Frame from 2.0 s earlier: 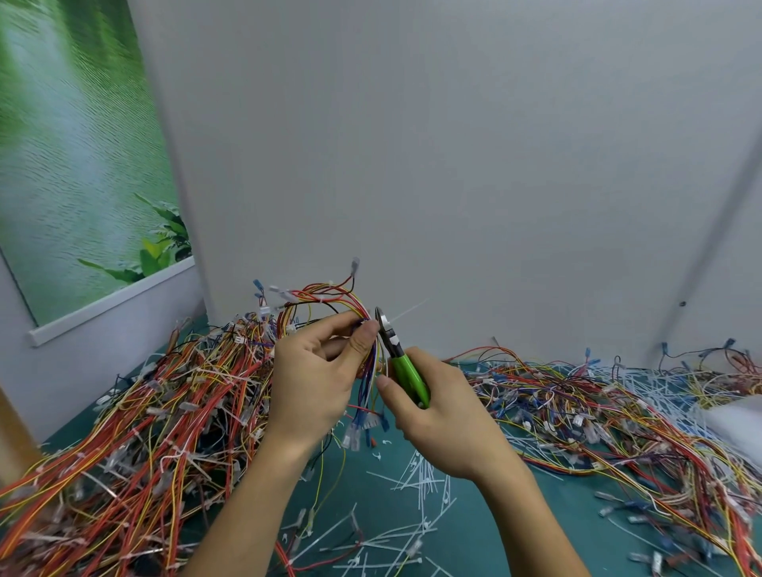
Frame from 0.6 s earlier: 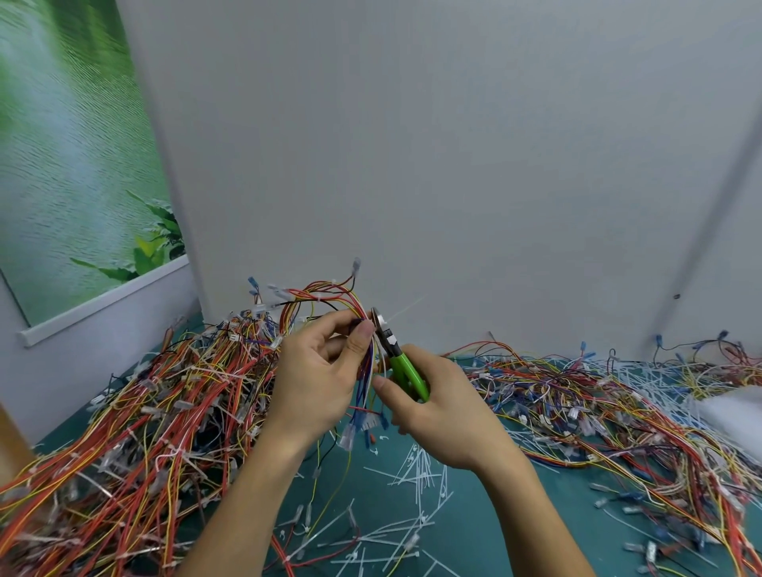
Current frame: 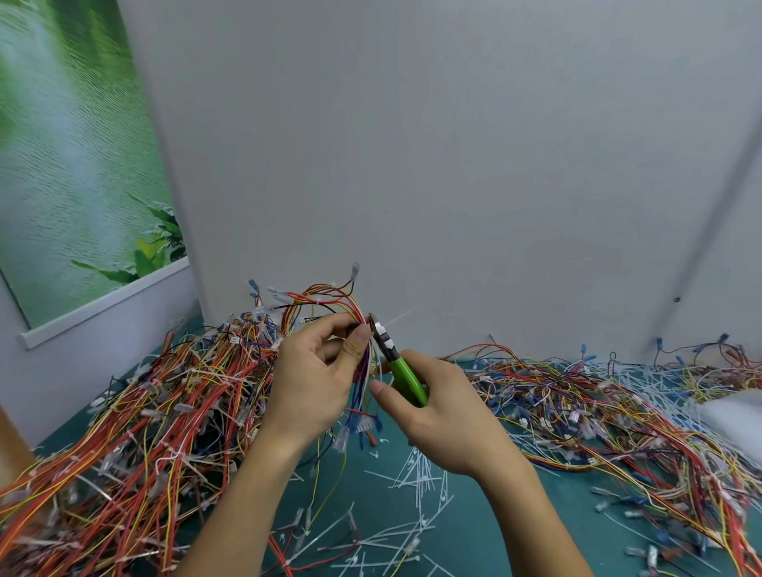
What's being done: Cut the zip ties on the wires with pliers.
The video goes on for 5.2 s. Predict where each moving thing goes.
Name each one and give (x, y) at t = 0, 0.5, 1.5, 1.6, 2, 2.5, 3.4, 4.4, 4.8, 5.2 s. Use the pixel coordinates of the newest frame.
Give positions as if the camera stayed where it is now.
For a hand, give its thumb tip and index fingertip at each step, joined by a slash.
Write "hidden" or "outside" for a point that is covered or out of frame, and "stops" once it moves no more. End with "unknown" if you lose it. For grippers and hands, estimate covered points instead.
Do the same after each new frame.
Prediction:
green-handled cutting pliers: (399, 366) (402, 363) (402, 366) (403, 366) (406, 363) (409, 370) (410, 369) (465, 346) (420, 364) (451, 344)
multicolored wire harness: (349, 330) (349, 327) (349, 328) (351, 328) (351, 329) (348, 326) (349, 326) (350, 329) (339, 336) (324, 344)
left hand: (366, 328)/(368, 327) (368, 325)/(371, 325) (367, 324)/(369, 326) (368, 326)/(372, 328) (368, 325)/(372, 326) (364, 323)/(372, 317) (362, 321)/(372, 320) (355, 319)/(370, 318) (338, 315)/(348, 307) (321, 300)/(321, 314)
right hand: (373, 381)/(389, 390) (375, 380)/(391, 384) (372, 397)/(387, 386) (374, 395)/(389, 387) (375, 380)/(399, 393) (384, 383)/(400, 398) (389, 381)/(395, 394) (425, 342)/(431, 343) (388, 394)/(386, 382) (417, 345)/(414, 345)

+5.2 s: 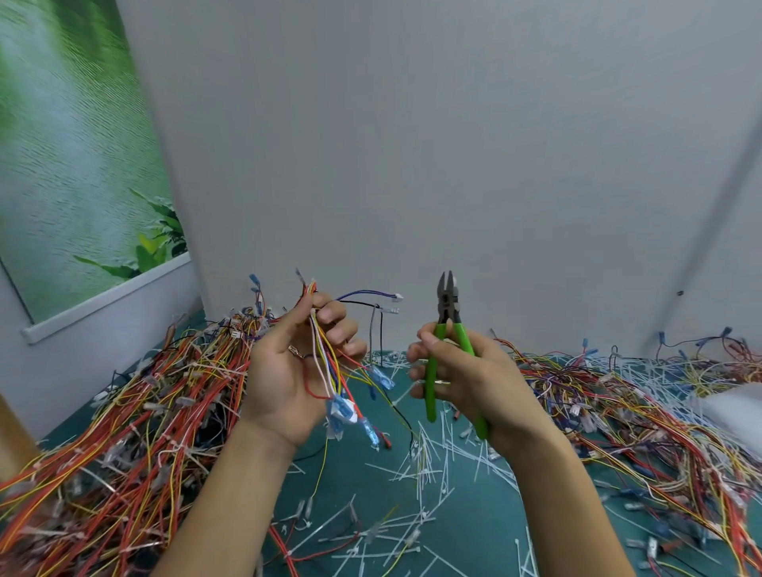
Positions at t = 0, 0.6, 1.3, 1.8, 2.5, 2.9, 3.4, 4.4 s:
green-handled cutting pliers: (451, 338) (422, 364) (518, 323) (510, 321) (461, 332) (448, 333) (461, 330) (502, 319)
multicolored wire harness: (324, 338) (327, 337) (347, 339) (359, 343) (367, 342) (373, 340) (374, 337) (366, 336)
left hand: (321, 294)/(321, 307) (305, 290)/(315, 302) (304, 296)/(366, 328) (376, 330)/(388, 336) (405, 350)/(397, 340) (406, 354)/(397, 342) (408, 357)/(397, 356) (406, 351)/(388, 339)
right hand: (417, 338)/(414, 339) (392, 387)/(396, 376) (488, 311)/(495, 310) (465, 313)/(480, 308) (417, 334)/(426, 326) (410, 341)/(416, 333) (413, 343)/(431, 329) (452, 324)/(464, 314)

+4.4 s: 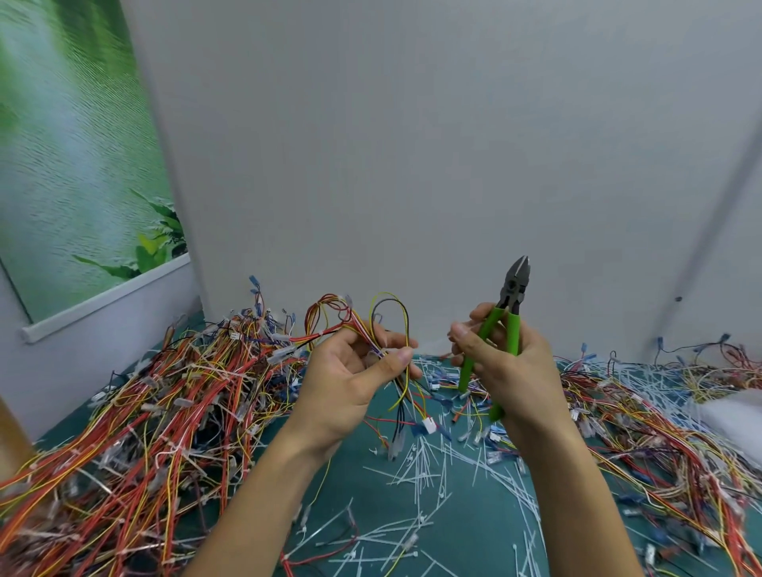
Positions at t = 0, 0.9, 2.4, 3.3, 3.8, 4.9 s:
green-handled cutting pliers: (501, 324) (428, 379) (419, 376) (423, 378) (417, 377) (415, 382)
multicolored wire harness: (366, 339) (335, 322) (341, 322) (341, 323) (339, 322) (337, 329)
left hand: (405, 354)/(387, 343) (376, 328)/(359, 321) (382, 332)/(365, 317) (381, 334)/(366, 321) (378, 331)/(366, 317) (378, 341)/(365, 325)
right hand: (452, 328)/(463, 318) (406, 407)/(397, 399) (394, 381)/(399, 397) (392, 382)/(400, 399) (385, 380)/(394, 399) (378, 380)/(395, 402)

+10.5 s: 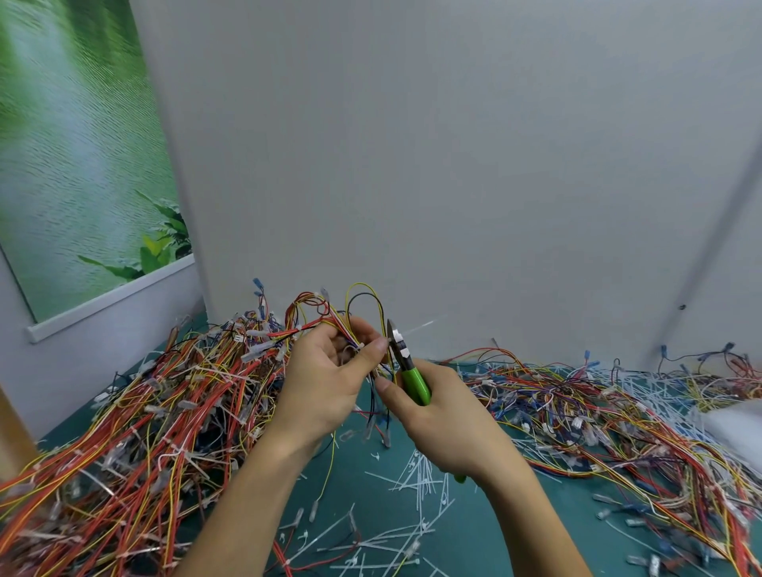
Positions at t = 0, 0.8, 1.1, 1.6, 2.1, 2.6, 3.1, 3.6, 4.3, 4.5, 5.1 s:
green-handled cutting pliers: (414, 383) (414, 383) (418, 385) (420, 383) (418, 389) (417, 391) (419, 391) (423, 398) (424, 402) (424, 396) (427, 405)
multicolored wire harness: (344, 333) (349, 333) (349, 335) (350, 335) (349, 339) (349, 340) (349, 339) (354, 343) (359, 342) (355, 339) (362, 340)
left hand: (382, 342)/(375, 332) (386, 347)/(377, 331) (387, 351)/(378, 333) (387, 349)/(383, 335) (388, 356)/(383, 338) (386, 359)/(383, 341) (385, 359)/(378, 346) (386, 364)/(385, 354) (388, 366)/(388, 361) (386, 362)/(384, 353) (389, 365)/(392, 365)
right hand: (379, 378)/(407, 406) (378, 375)/(400, 402) (380, 378)/(406, 406) (380, 375)/(404, 406) (379, 381)/(400, 408) (376, 387)/(400, 410) (373, 380)/(403, 417) (383, 393)/(417, 426) (383, 399)/(410, 428) (386, 392)/(413, 422) (389, 397)/(411, 429)

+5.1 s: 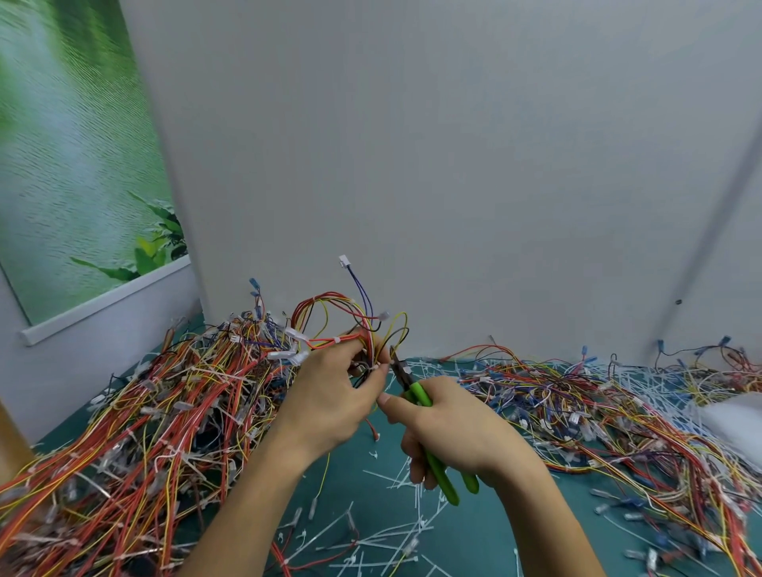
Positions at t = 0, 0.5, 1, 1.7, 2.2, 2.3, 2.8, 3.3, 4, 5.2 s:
green-handled cutting pliers: (423, 403) (419, 402) (428, 401) (416, 386) (412, 384) (411, 386) (414, 383) (417, 384) (415, 387) (411, 393)
multicolored wire harness: (357, 339) (357, 337) (362, 337) (344, 333) (338, 332) stops
left hand: (384, 363)/(388, 363) (381, 361)/(385, 357) (387, 361)/(393, 345) (383, 353)/(379, 337) (378, 346)/(376, 333) (378, 349)/(373, 335) (381, 349)/(374, 339) (383, 347)/(375, 335) (380, 352)/(370, 343) (373, 347)/(370, 338)
right hand: (384, 396)/(407, 427) (375, 400)/(396, 425) (386, 395)/(407, 418) (374, 380)/(402, 406) (366, 375)/(398, 407) (365, 376)/(395, 408) (367, 373)/(400, 408) (372, 379)/(399, 406) (369, 380)/(398, 409) (369, 385)/(398, 418)

